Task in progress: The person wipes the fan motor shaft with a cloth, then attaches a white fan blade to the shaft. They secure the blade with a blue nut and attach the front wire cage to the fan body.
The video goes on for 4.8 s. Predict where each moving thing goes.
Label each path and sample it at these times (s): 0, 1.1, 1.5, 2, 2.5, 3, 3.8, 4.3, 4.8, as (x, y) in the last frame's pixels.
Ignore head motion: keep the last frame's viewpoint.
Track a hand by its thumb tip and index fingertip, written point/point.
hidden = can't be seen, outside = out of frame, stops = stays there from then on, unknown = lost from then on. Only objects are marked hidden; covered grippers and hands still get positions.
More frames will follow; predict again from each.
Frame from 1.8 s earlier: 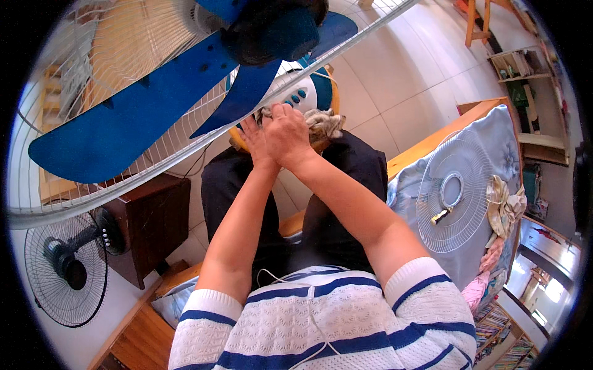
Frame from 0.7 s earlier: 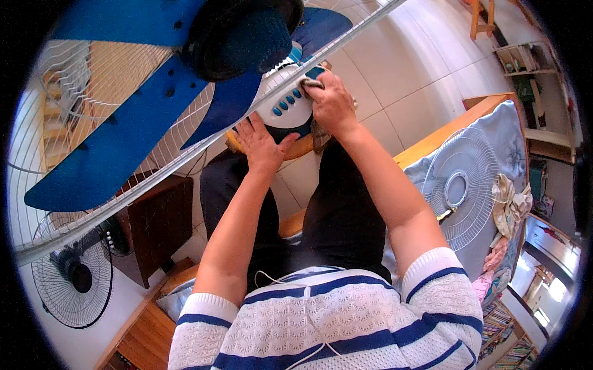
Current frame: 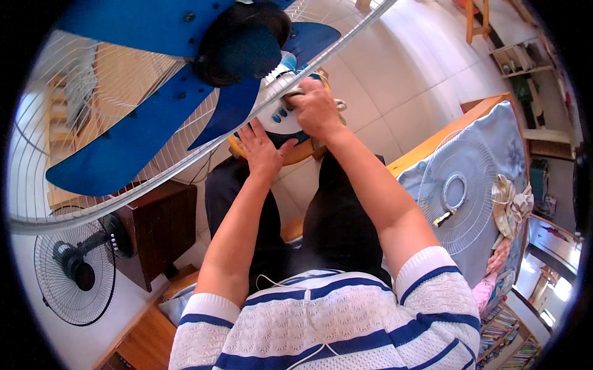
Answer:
grey-beige cleaning cloth: (298, 94) (306, 94) (321, 124) (305, 118) (325, 137) (293, 127) (295, 134) (293, 133) (302, 127)
white table fan with blue blades: (236, 65) (244, 63) (247, 60) (252, 62) (254, 61) (263, 59) (268, 53) (270, 52) (273, 53)
right hand: (299, 101)/(289, 98) (292, 108)/(291, 105) (277, 128)/(276, 123) (300, 131)/(300, 121) (282, 128)/(283, 113) (290, 142)/(291, 128) (294, 145)/(289, 135) (297, 143)/(291, 132) (301, 140)/(299, 127)

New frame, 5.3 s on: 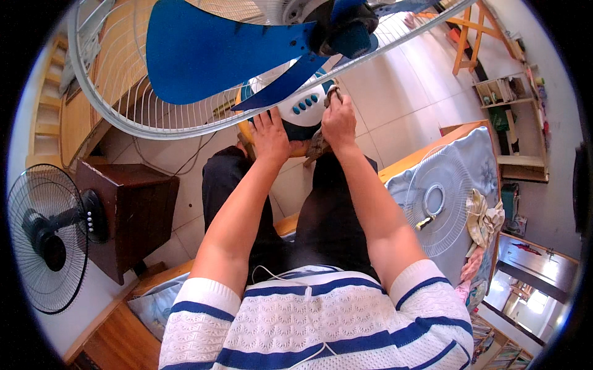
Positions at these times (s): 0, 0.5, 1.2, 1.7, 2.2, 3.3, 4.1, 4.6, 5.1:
grey-beige cleaning cloth: (320, 139) (330, 146) (287, 159) (276, 171) (268, 122) (295, 105) (300, 102) (270, 119) (283, 112)
white table fan with blue blades: (304, 50) (302, 49) (303, 47) (303, 47) (296, 53) (281, 60) (277, 58) (276, 55) (281, 61)
left hand: (297, 143)/(272, 105) (286, 128)/(271, 103) (275, 156)/(279, 155) (255, 159)/(260, 153) (276, 132)/(274, 112) (293, 110)/(293, 91) (297, 111)/(299, 94) (276, 136)/(277, 118) (289, 124)/(289, 105)
right hand: (329, 110)/(331, 96) (299, 140)/(296, 126) (296, 144)/(287, 139) (316, 133)/(314, 123) (322, 87)/(326, 79) (316, 92)/(320, 84) stops

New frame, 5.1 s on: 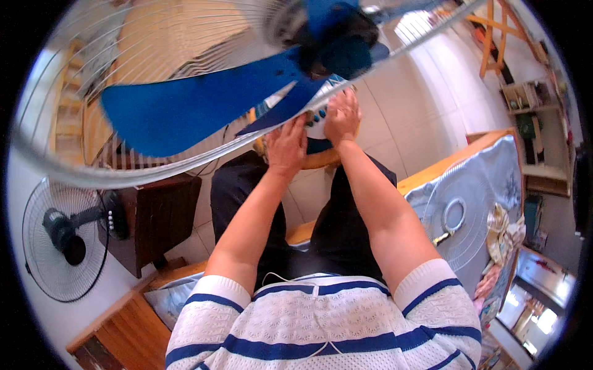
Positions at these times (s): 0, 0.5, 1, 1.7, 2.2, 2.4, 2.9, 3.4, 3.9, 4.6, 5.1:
grey-beige cleaning cloth: (298, 120) (282, 118) (266, 90) (277, 144) (260, 138) (264, 152) (318, 154) (329, 162) (352, 118) (330, 142) (359, 100)
white table fan with blue blades: (295, 67) (363, 44) (386, 37) (381, 40) (375, 34) (372, 39) (353, 39) (330, 43) (321, 45) (320, 59) (295, 61)
left hand: (304, 133)/(305, 113) (304, 133)/(294, 113) (287, 82)/(285, 76) (312, 138)/(310, 119) (284, 107)/(275, 95) (296, 128)/(285, 111) (333, 174)/(339, 157) (325, 183)/(326, 159) (299, 149)/(291, 122) (295, 154)/(293, 119) (293, 157)/(290, 120)
right hand: (331, 100)/(339, 89) (345, 95)/(347, 89) (359, 96)/(365, 81) (354, 97)/(355, 86) (347, 98)/(355, 87) (346, 99)/(353, 88) (343, 97)/(345, 92) (348, 153)/(342, 141) (352, 124)/(357, 112) (334, 146)/(327, 141) (360, 103)/(359, 96)

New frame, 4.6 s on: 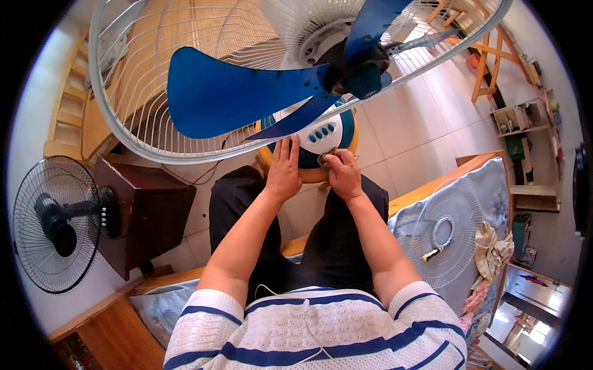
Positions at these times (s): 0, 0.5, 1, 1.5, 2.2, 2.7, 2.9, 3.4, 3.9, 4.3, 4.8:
grey-beige cleaning cloth: (328, 160) (356, 122) (349, 120) (342, 119) (298, 182) (360, 175) (365, 119) (363, 125) (360, 131) (358, 137) (316, 117)
white table fan with blue blades: (324, 81) (302, 81) (296, 73) (264, 78) (253, 79) (298, 85) (295, 84) (232, 100) (246, 91) (285, 96) (308, 77)
left hand: (295, 169)/(296, 136) (292, 172)/(292, 136) (307, 169)/(292, 137) (287, 158)/(270, 130) (280, 148)/(270, 131) (295, 156)/(274, 131) (301, 159)/(275, 132) (289, 171)/(280, 144) (295, 171)/(272, 129) (303, 173)/(275, 134) (308, 170)/(276, 129)
right hand: (332, 164)/(326, 159) (358, 125)/(357, 118) (329, 103)/(332, 98) (331, 122)/(333, 113) (299, 174)/(294, 165) (367, 154)/(367, 146) (366, 117)/(368, 113) (305, 99)/(303, 92) (317, 139)/(314, 129) (319, 125)/(315, 116) (303, 117)/(310, 108)

